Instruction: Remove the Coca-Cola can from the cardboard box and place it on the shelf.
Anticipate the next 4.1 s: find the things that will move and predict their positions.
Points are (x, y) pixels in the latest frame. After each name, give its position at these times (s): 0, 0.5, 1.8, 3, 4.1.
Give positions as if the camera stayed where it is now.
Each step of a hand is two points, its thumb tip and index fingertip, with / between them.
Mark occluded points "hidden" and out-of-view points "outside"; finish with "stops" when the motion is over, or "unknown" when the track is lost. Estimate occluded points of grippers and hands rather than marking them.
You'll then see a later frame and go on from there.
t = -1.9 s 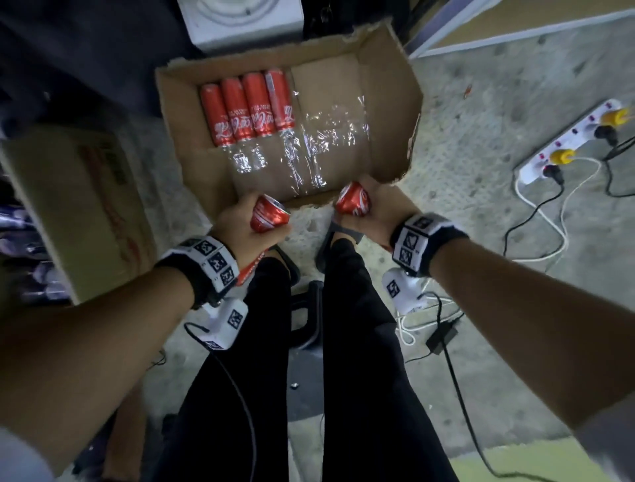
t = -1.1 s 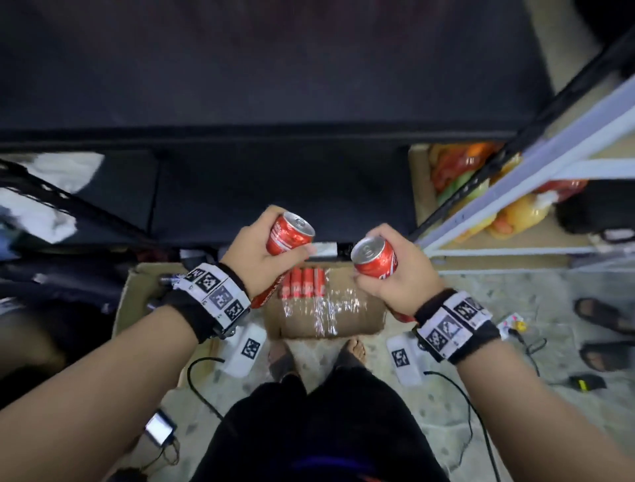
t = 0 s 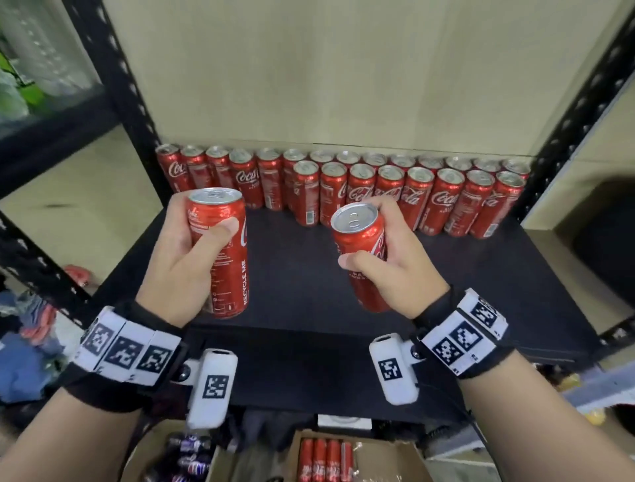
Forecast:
red Coca-Cola can: (221, 253) (194, 205) (228, 220) (245, 189) (252, 200)
red Coca-Cola can: (363, 255) (272, 219) (258, 224) (264, 190) (278, 200)
left hand: (228, 221)/(224, 197) (213, 210)/(209, 184) (241, 229)/(250, 201) (250, 187)/(259, 155) (278, 311)/(260, 274)
right hand: (343, 258)/(355, 220) (264, 228)/(278, 199) (263, 233)/(261, 201) (264, 190)/(271, 154) (368, 320)/(384, 274)

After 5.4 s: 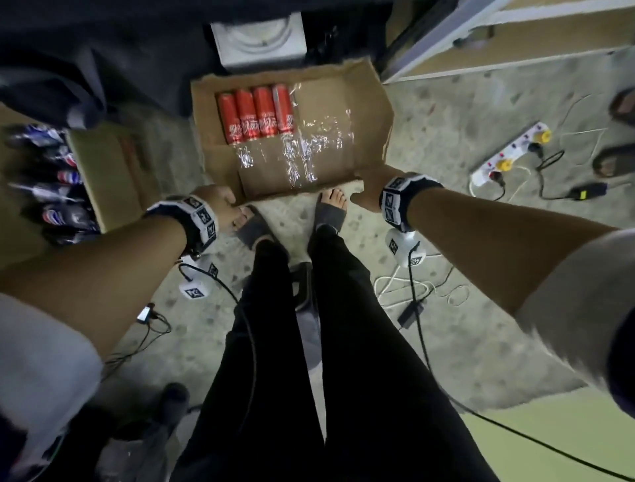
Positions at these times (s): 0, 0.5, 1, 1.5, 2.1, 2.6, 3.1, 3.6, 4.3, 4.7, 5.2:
red Coca-Cola can: (266, 111) (266, 111) (266, 111) (269, 108) (281, 128) (269, 168) (273, 189) (370, 220) hidden hidden hidden
red Coca-Cola can: (283, 108) (283, 108) (283, 108) (296, 112) (323, 125) (341, 153) (373, 175) (596, 250) hidden hidden hidden
left hand: (237, 208)/(227, 206) (249, 175)/(240, 173) (256, 137)/(251, 132) (265, 133)/(277, 121) (280, 145)/(292, 125) (281, 150)/(273, 145) (286, 166)/(282, 153) (480, 192)/(379, 81) unknown

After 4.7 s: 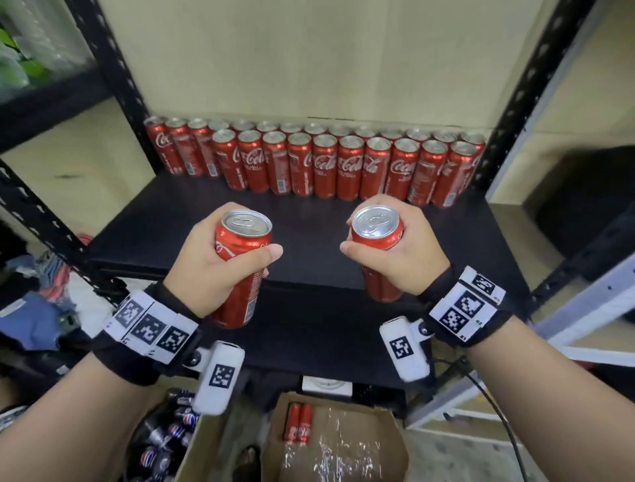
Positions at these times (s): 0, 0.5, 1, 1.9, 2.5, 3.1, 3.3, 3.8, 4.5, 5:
red Coca-Cola can: (240, 268) (134, 190) (147, 196) (162, 213) (174, 199) (192, 169) (197, 167) (196, 170) (191, 163) (191, 163)
red Coca-Cola can: (379, 251) (255, 183) (199, 199) (186, 209) (198, 199) (212, 170) (213, 168) (214, 162) stops
left hand: (277, 250)/(262, 233) (125, 169)/(124, 147) (126, 179)/(134, 163) (139, 208)/(146, 181) (147, 197)/(157, 167) (162, 162)/(172, 144) (169, 148)/(179, 138) (180, 149)/(183, 122) (212, 198)/(209, 162) (264, 282)/(259, 244)
right hand: (342, 245)/(357, 228) (223, 175)/(233, 144) (166, 188)/(180, 164) (150, 201)/(155, 175) (169, 192)/(171, 167) (195, 172)/(191, 148) (198, 166)/(189, 135) (195, 142)/(202, 114) (254, 204)/(272, 172) (321, 290)/(337, 251)

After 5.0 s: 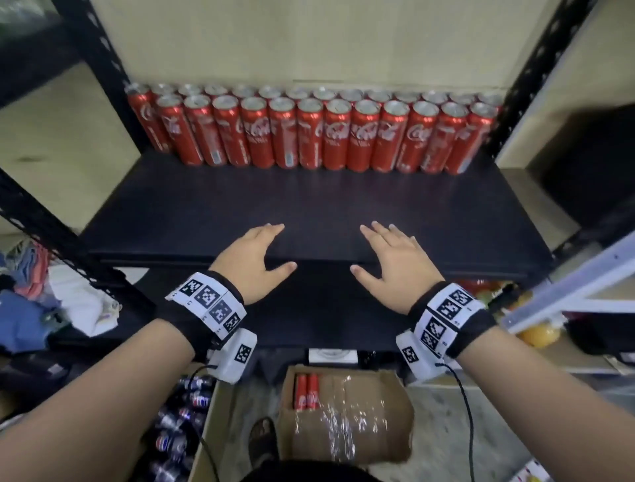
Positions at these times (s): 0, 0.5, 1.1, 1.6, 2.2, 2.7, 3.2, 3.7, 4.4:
red Coca-Cola can: (301, 391) (301, 391) (301, 391) (301, 391) (301, 391) (301, 391) (303, 390) (308, 392) (306, 422)
red Coca-Cola can: (313, 391) (313, 391) (313, 391) (313, 391) (313, 391) (313, 391) (318, 401) (352, 417) (356, 424)
left hand: (293, 261)/(281, 221) (318, 393)/(304, 349) (274, 474)/(264, 455) (289, 476)/(280, 464) (308, 426)/(305, 426) (307, 409)/(300, 406) (308, 405)/(297, 400) (314, 405)/(301, 398) (312, 427)/(303, 420)
right hand: (354, 264)/(364, 223) (410, 405)/(401, 371) (392, 470)/(405, 442) outside/(360, 470) (327, 433)/(327, 416) (319, 410)/(312, 395) (323, 405)/(319, 393) (351, 422)/(353, 406) (346, 431)/(349, 421)

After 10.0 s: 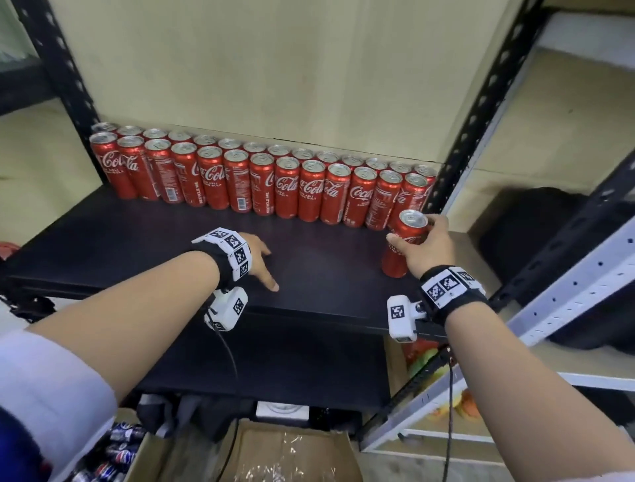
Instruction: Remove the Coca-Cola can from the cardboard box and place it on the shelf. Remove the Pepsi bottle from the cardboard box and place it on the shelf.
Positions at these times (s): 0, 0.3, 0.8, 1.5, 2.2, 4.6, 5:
red Coca-Cola can: (404, 244) (400, 231) (399, 213) (401, 215) (403, 226) hidden hidden
open brown cardboard box: (288, 455) (288, 455) (288, 455) (288, 455) (288, 455) outside outside
left hand: (279, 286)/(266, 249) (276, 285)/(266, 249) (276, 287)/(266, 250) (277, 287)/(265, 250) (255, 437)/(254, 391) outside outside
right hand: (390, 235)/(422, 219) (387, 221)/(417, 209) (387, 205)/(423, 199) (397, 211)/(426, 211) (391, 414)/(401, 373) outside outside

